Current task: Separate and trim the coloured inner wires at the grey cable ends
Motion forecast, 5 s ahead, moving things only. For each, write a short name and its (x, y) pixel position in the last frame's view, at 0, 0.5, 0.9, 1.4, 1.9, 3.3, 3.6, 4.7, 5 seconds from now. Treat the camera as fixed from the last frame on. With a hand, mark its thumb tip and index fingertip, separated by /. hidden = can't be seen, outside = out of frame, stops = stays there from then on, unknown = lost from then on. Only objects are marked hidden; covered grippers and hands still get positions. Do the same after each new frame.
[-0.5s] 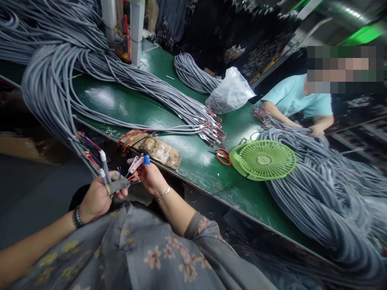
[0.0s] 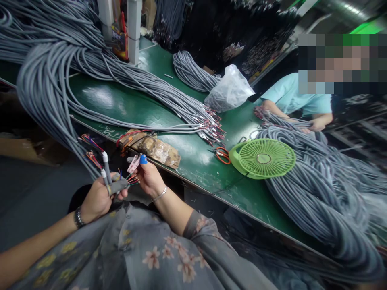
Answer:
left hand: (129, 183)/(124, 189) (131, 182)/(124, 189) (129, 189)/(124, 196) (131, 191)/(125, 201) (135, 180)/(126, 188) (128, 184)/(121, 194) (129, 188)/(122, 196) (128, 190)/(121, 195) (126, 185)/(120, 192)
right hand: (137, 149)/(131, 165) (138, 147)/(131, 165) (130, 172)/(129, 179) (126, 175)/(134, 177) (138, 148)/(130, 163) (120, 186)/(130, 184) (117, 182)/(126, 181) (119, 177)/(126, 178) (134, 158)/(131, 172)

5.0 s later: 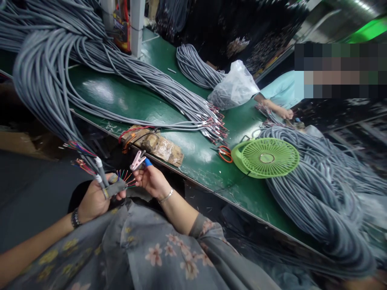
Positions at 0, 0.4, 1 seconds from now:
right hand: (136, 155)/(133, 169) (142, 149)/(135, 164) (143, 145)/(132, 162)

